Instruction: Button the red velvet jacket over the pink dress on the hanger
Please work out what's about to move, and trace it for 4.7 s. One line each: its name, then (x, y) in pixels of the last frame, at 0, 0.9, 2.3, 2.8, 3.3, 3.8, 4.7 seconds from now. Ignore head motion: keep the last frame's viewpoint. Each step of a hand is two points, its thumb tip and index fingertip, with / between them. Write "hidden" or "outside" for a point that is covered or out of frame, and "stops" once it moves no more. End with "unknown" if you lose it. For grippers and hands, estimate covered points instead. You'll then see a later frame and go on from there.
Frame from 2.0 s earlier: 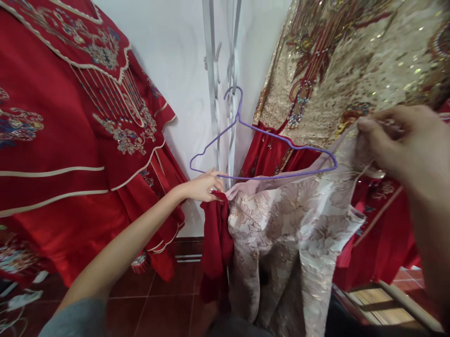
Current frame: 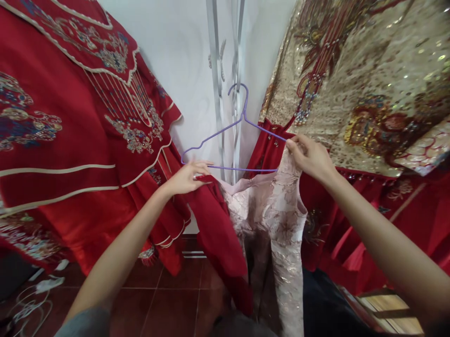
pink brocade dress: (271, 234) (246, 230) stops
red velvet jacket: (219, 234) (177, 212) (173, 190) (216, 159) (215, 159) (239, 154) (245, 155)
left hand: (209, 183)/(211, 184) (175, 169)/(175, 168) (172, 129)/(170, 128) (216, 135)/(215, 136) (216, 135)/(215, 136) (210, 136)/(208, 142) (206, 140)/(205, 145)
right hand: (286, 143)/(287, 149) (285, 142)/(291, 150) (283, 141)/(291, 154) (245, 160)/(241, 159) (229, 172)/(230, 172) (263, 135)/(263, 140) (303, 136)/(324, 136)

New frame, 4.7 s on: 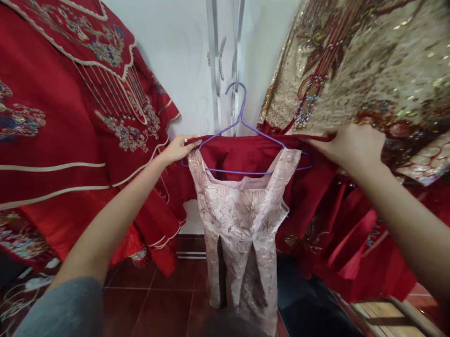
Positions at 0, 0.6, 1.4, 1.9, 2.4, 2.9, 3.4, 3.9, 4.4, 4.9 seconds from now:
red velvet jacket: (243, 157) (237, 161) (237, 159) (241, 189) (242, 189) (240, 188) (241, 188) (241, 189) (239, 186) (243, 189)
left hand: (203, 140)/(201, 145) (180, 151)/(177, 147) (212, 156)/(207, 157) (211, 159)/(205, 161) (238, 173)/(236, 168) (234, 174)/(231, 171) (238, 178)/(241, 175) (240, 177)/(242, 176) (244, 172)/(246, 173) (236, 165)/(245, 176)
right hand: (304, 140)/(324, 141) (299, 162)/(303, 158) (284, 174)/(287, 176) (238, 179)/(249, 178) (247, 175)/(253, 172) (245, 175)/(246, 173) (245, 173)/(245, 173) (244, 173)/(246, 171) (246, 172)/(248, 163) (269, 192)/(278, 178)

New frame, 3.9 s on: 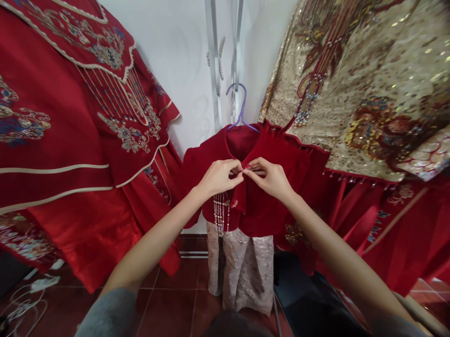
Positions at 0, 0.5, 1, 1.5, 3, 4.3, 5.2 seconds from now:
left hand: (241, 176)/(243, 175) (245, 171)/(247, 172) (237, 164)/(246, 175) (222, 180)/(232, 190) (219, 189)/(217, 185) (241, 220)/(217, 203) (228, 220)/(209, 206)
right hand: (245, 172)/(247, 170) (248, 171)/(249, 162) (270, 190)/(278, 177) (228, 204)/(226, 192) (224, 185)/(224, 185) (246, 214)/(251, 214) (247, 223)/(243, 221)

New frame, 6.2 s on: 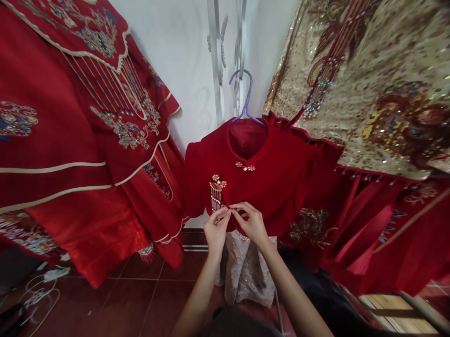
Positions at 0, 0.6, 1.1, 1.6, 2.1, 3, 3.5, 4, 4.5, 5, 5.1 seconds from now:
red velvet jacket: (245, 183) (244, 182) (244, 182) (244, 182) (244, 182) (245, 185) (248, 186) (246, 183) (246, 187) (243, 150) (243, 147)
left hand: (230, 211)/(227, 208) (227, 213)/(229, 209) (222, 215)/(225, 209) (225, 213)/(229, 206) (226, 214)/(226, 214) (219, 186)/(218, 184) (245, 172)/(245, 165) (247, 170)/(250, 172) (238, 158)/(234, 137) (190, 135)/(188, 128) (192, 132)/(193, 126)
right hand: (235, 210)/(229, 206) (233, 209)/(228, 207) (244, 212)/(242, 206) (234, 212)/(234, 208) (233, 211)/(233, 210) (235, 229)/(234, 225) (251, 242)/(251, 237) (263, 214)/(257, 208) (244, 162)/(251, 148) (278, 150)/(292, 143) (278, 145)/(297, 136)

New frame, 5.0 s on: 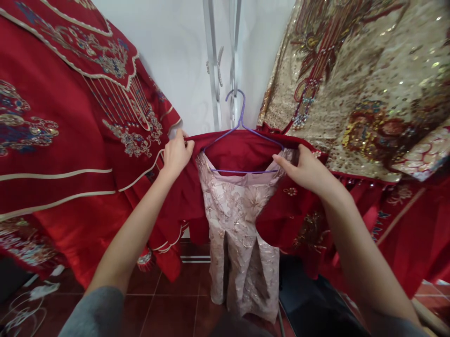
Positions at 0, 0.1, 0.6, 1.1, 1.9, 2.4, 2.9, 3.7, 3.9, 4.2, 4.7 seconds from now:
pink brocade dress: (239, 232) (239, 232) (242, 232) (242, 234) (243, 230) (240, 252) (278, 248) (276, 248) (271, 244) (266, 245) (248, 239)
red velvet jacket: (239, 157) (239, 155) (176, 193) (175, 204) (190, 202) (185, 226) (221, 234) (218, 230) (220, 233) (211, 229) (182, 216)
left hand: (190, 144)/(189, 138) (193, 141)/(193, 136) (178, 149)/(176, 148) (184, 173)/(184, 172) (193, 153)/(191, 153) (193, 198)/(193, 196) (241, 184)/(244, 184) (234, 191)/(233, 191) (241, 192)/(240, 192) (225, 182)/(224, 181) (184, 173)/(182, 175)
right hand: (269, 157)/(282, 150) (270, 152)/(287, 144) (274, 154)/(285, 160) (274, 154)/(286, 160) (298, 146)/(297, 147) (299, 190)/(296, 192) (324, 165)/(320, 165) (328, 143)/(324, 142) (303, 140)/(298, 139) (292, 148)/(288, 149) (287, 145)/(288, 150)

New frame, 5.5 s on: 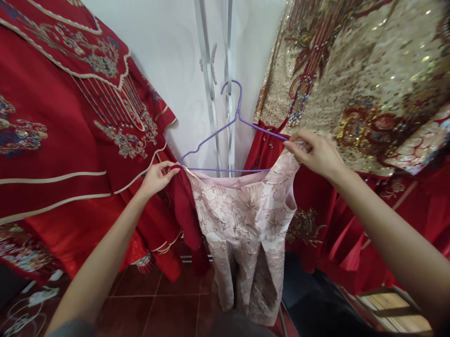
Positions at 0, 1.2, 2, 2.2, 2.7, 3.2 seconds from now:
pink brocade dress: (247, 236) (245, 234) (242, 230) stops
red velvet jacket: (186, 215) (186, 209) (170, 201) (183, 190) (207, 159) (208, 158)
left hand: (180, 169)/(178, 168) (192, 161)/(193, 160) (171, 141)/(168, 142) (194, 136)/(191, 138) (207, 137)/(208, 140) (203, 137)/(203, 139)
right hand: (285, 143)/(291, 147) (280, 149)/(283, 151) (273, 128)/(275, 128) (266, 131)/(267, 141) (236, 167)/(233, 165) (225, 174)/(226, 173)

